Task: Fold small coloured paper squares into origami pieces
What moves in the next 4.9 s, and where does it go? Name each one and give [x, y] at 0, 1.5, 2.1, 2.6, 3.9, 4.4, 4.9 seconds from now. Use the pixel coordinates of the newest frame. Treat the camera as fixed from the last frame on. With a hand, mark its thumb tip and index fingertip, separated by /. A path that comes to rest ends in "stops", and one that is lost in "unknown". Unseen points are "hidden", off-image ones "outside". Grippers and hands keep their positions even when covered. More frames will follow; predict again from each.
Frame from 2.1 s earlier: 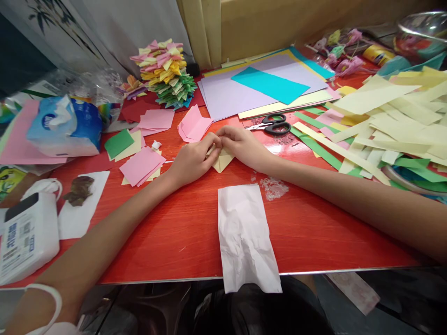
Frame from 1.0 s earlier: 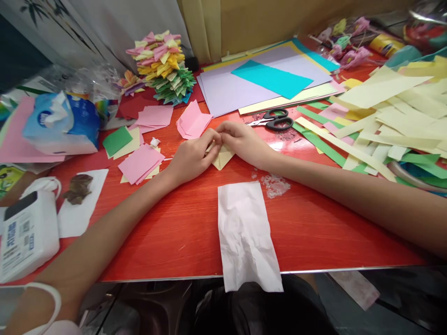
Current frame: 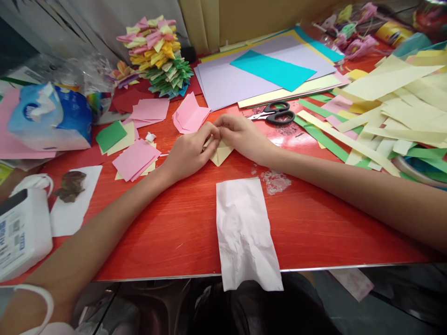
folded pale yellow paper square: [220, 151] [212, 139] [208, 128] [210, 132] [206, 130] [207, 132] [207, 134]
left hand: [217, 142]/[218, 140] [210, 125]/[209, 130] [202, 120]/[202, 127] [203, 121]/[204, 130] [197, 115]/[199, 128] stops
right hand: [222, 131]/[214, 135] [214, 121]/[216, 135] [213, 117]/[208, 127] [215, 111]/[207, 125] [213, 128]/[203, 104] [214, 125]/[204, 110] [216, 109]/[202, 115]

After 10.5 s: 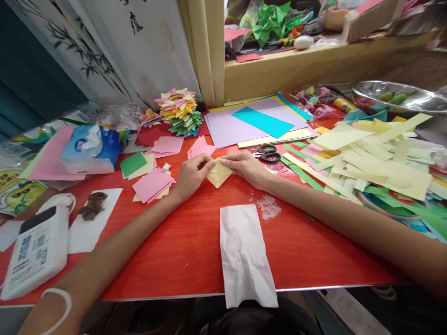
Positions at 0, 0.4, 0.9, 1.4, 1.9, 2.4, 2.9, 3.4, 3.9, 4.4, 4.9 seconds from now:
folded pale yellow paper square: [219, 172] [220, 173] [217, 166] [222, 163] [218, 162] [219, 160] [218, 162] [214, 160] [215, 160] [221, 159] [222, 162]
left hand: [216, 162]/[214, 168] [217, 164]/[215, 169] [213, 158]/[213, 161] [215, 158]/[215, 152] [212, 157]/[212, 156] [216, 161]/[216, 160] [210, 159]/[212, 159] [205, 155]/[210, 154] unknown
right hand: [221, 161]/[215, 163] [221, 162]/[218, 165] [221, 160]/[219, 165] [226, 153]/[223, 159] [222, 154]/[219, 160] [224, 156]/[220, 156] [227, 162]/[217, 156] [223, 165]/[215, 161] [219, 164]/[223, 160] [223, 157]/[222, 160] [221, 156]/[220, 168]

